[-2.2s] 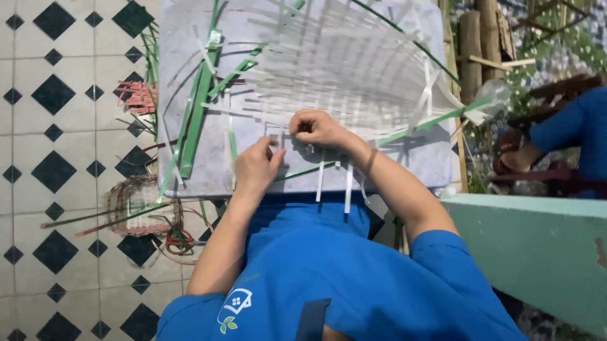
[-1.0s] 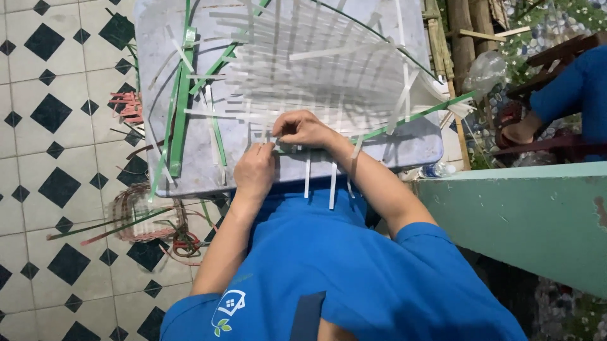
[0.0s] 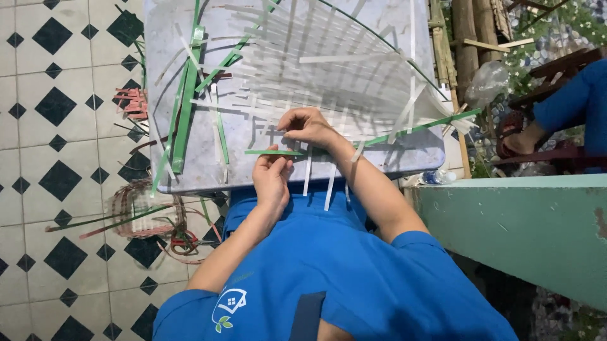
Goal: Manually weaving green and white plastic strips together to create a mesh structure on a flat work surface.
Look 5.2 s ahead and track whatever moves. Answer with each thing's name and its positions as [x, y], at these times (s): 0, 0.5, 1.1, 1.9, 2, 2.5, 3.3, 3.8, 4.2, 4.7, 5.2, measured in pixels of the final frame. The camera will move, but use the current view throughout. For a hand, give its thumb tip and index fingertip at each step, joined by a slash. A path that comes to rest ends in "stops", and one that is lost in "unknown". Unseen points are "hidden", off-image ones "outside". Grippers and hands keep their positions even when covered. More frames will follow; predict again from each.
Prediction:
left hand: [284, 159]/[277, 148] [278, 150]/[274, 147] [280, 140]/[276, 139] [270, 138]/[263, 135] [269, 137]/[261, 135] [249, 134]/[253, 133] [246, 137]/[247, 128] [252, 132]/[254, 128] [268, 141]/[259, 132] [265, 132]/[257, 135] [264, 133]/[252, 139]
right hand: [279, 138]/[279, 128] [279, 139]/[278, 129] [281, 144]/[281, 135] [280, 147]/[272, 136] [280, 146]/[271, 136] [279, 148]/[273, 138] [286, 141]/[277, 137] [284, 140]/[280, 134] [277, 145]/[270, 133] [278, 140]/[271, 134] [300, 150]/[296, 135]

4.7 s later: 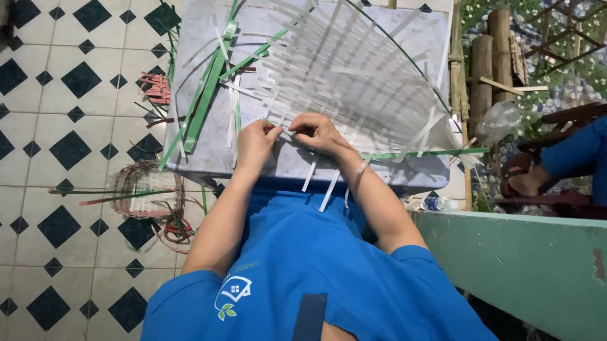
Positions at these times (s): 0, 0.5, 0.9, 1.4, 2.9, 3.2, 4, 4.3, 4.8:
woven white plastic mesh panel: [353, 81] [351, 80] [349, 85] [354, 74] [356, 70] [363, 70] [402, 104] [406, 71] [290, 40]
long green plastic strip: [375, 156] [373, 152] [369, 153] [377, 142] [367, 121] [365, 120] [352, 145] [345, 73] [156, 29]
left hand: [281, 127]/[273, 129] [281, 128]/[268, 132] [278, 134]/[267, 133] [282, 144]/[274, 133] [263, 141]/[263, 144] [315, 181]/[315, 178] [231, 95]/[219, 84] [249, 94]/[233, 68] [293, 138]/[290, 138]
right hand: [293, 136]/[288, 129] [311, 150]/[310, 135] [310, 147]/[314, 143] [323, 299]/[318, 274] [460, 120]/[472, 112] [437, 133]/[448, 107] [412, 225]/[437, 193] [374, 188]/[410, 163] [287, 169]/[308, 140]

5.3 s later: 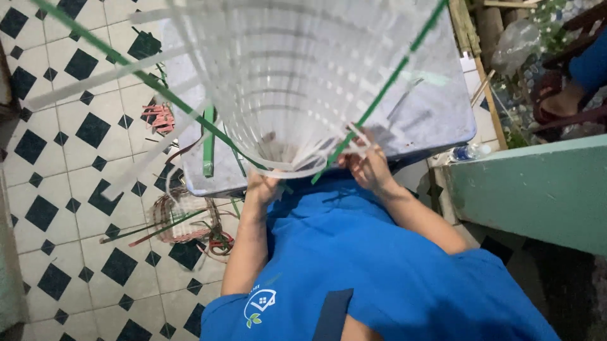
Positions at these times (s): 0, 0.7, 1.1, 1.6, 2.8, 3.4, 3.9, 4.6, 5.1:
woven white plastic mesh panel: [285, 71] [337, 66] [328, 75] [283, 55] [290, 61] [288, 60] [256, 63] [234, 62] [275, 64]
long green plastic strip: [152, 83] [235, 42] [269, 52] [111, 147] [117, 140] [130, 108] [126, 170] [213, 125] [150, 91]
loose white plastic strip: hidden hidden [361, 164] [415, 52] [421, 51] [409, 55] [390, 67] [320, 151] [381, 64]
left hand: [287, 161]/[276, 152] [255, 161]/[255, 142] [248, 146]/[236, 111] [291, 151]/[266, 116] [327, 169]/[311, 133] [321, 168]/[320, 178] [304, 164]/[312, 159] [290, 160]/[309, 162] [312, 170]/[321, 181]
right hand: [358, 144]/[356, 127] [373, 136]/[377, 139] [373, 155]/[376, 149] [356, 128]/[356, 121] [340, 134]/[352, 135] [340, 132]/[347, 135] [306, 159]/[310, 145] [301, 159]/[301, 153] [315, 155]/[315, 155]

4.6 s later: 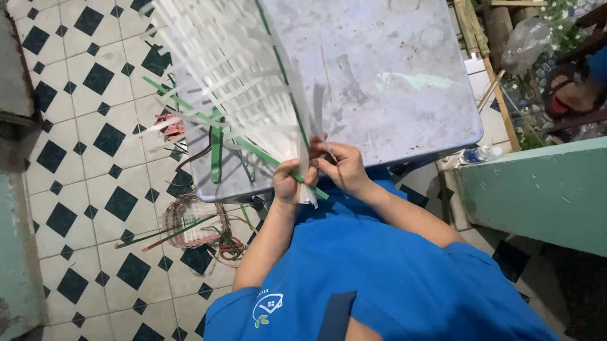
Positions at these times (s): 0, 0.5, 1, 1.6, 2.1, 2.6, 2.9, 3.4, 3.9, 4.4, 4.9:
woven white plastic mesh panel: [242, 66] [282, 67] [297, 74] [278, 63] [268, 59] [278, 59] [290, 58] [295, 62] [256, 62] [264, 68] [301, 60]
long green plastic strip: [223, 128] [163, 97] [157, 103] [244, 109] [238, 113] [165, 97] [155, 120] [159, 131] [220, 115] [245, 121] [169, 83]
loose white plastic strip: [327, 152] [386, 63] [415, 86] [332, 141] [329, 145] [390, 52] [403, 63] [408, 68] [339, 145] [327, 145] [406, 75]
left hand: [298, 161]/[316, 163] [319, 171]/[328, 181] [330, 175]/[333, 186] [297, 162]/[304, 177] [300, 160]/[309, 166] [327, 160]/[323, 159] [339, 161]/[328, 148] [329, 159]/[326, 154] [320, 153]/[321, 154] [317, 154]/[318, 150] [331, 141]/[316, 142]
right hand: [308, 160]/[308, 154] [322, 155]/[323, 155] [315, 155]/[320, 159] [322, 152]/[322, 154] [319, 158]/[319, 159] [327, 148]/[322, 150] [327, 150]/[324, 145] [329, 155]/[328, 147] [322, 158]/[325, 154] [317, 157]/[321, 146] [320, 147]/[325, 150]

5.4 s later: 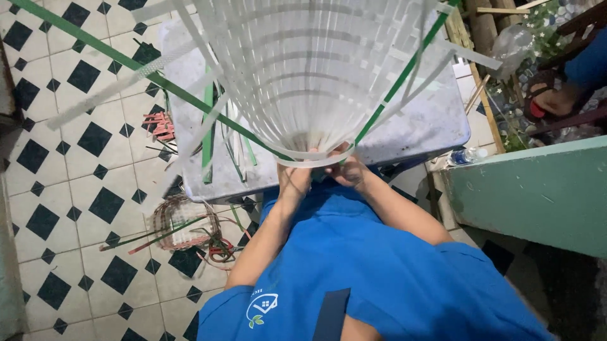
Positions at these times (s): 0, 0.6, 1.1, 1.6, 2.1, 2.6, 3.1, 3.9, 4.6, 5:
woven white plastic mesh panel: [308, 66] [280, 61] [292, 64] [285, 53] [331, 52] [334, 50] [343, 50] [364, 72] [365, 74] [362, 77]
long green plastic strip: [171, 87] [232, 98] [253, 102] [198, 87] [263, 69] [260, 66] [272, 60] [299, 60] [308, 48] [302, 56]
loose white plastic strip: [413, 95] [338, 118] [390, 96] [348, 116] [366, 115] [363, 118] [351, 138] [444, 169] [353, 181] [316, 186]
left hand: [324, 139]/[303, 133] [317, 154]/[315, 155] [317, 152]/[321, 157] [312, 146]/[312, 153] [326, 149]/[306, 135] [325, 146]/[305, 133] [313, 146]/[300, 130] [264, 132]/[263, 102] [255, 116]/[255, 78] [255, 116]/[254, 76]
right hand: [326, 159]/[326, 145] [318, 150]/[324, 154] [317, 149]/[325, 142] [324, 152]/[330, 152] [325, 147]/[331, 150] [322, 149]/[327, 153] [320, 155]/[322, 153] [453, 197]/[438, 185] [361, 130]/[362, 120] [361, 161]/[362, 153]

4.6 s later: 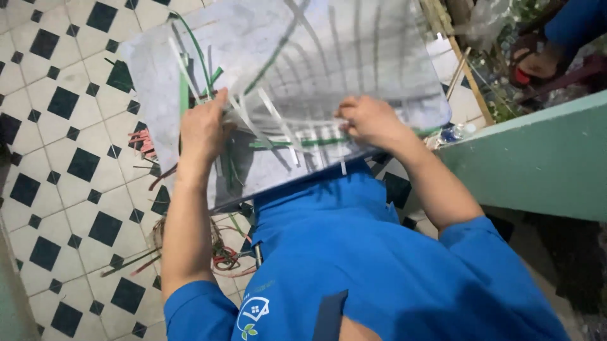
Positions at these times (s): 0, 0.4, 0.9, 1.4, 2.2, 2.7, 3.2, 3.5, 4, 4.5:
long green plastic strip: [275, 52] [270, 60] [255, 60] [250, 60] [274, 50] [283, 30] [283, 31] [279, 36] [281, 40] [276, 37]
loose white plastic strip: [339, 179] [304, 188] [301, 198] [302, 196] [295, 187] [295, 179] [287, 184] [282, 167] [277, 157] [281, 158]
left hand: [232, 127]/[225, 89] [232, 127]/[223, 88] [262, 130]/[267, 129] [259, 135]/[263, 126] [282, 144]/[279, 141] [286, 145]/[282, 142] [285, 146]/[283, 140] [289, 147]/[283, 141] [294, 147]/[284, 140] [289, 142]/[284, 128]
right hand: [340, 128]/[340, 117] [345, 158]/[345, 149] [341, 157]/[347, 161] [342, 152]/[346, 156] [339, 154]/[344, 156] [344, 143]/[349, 148] [337, 151]/[342, 150] [336, 152]/[333, 149] [332, 152]/[336, 147] [335, 153]/[332, 138]

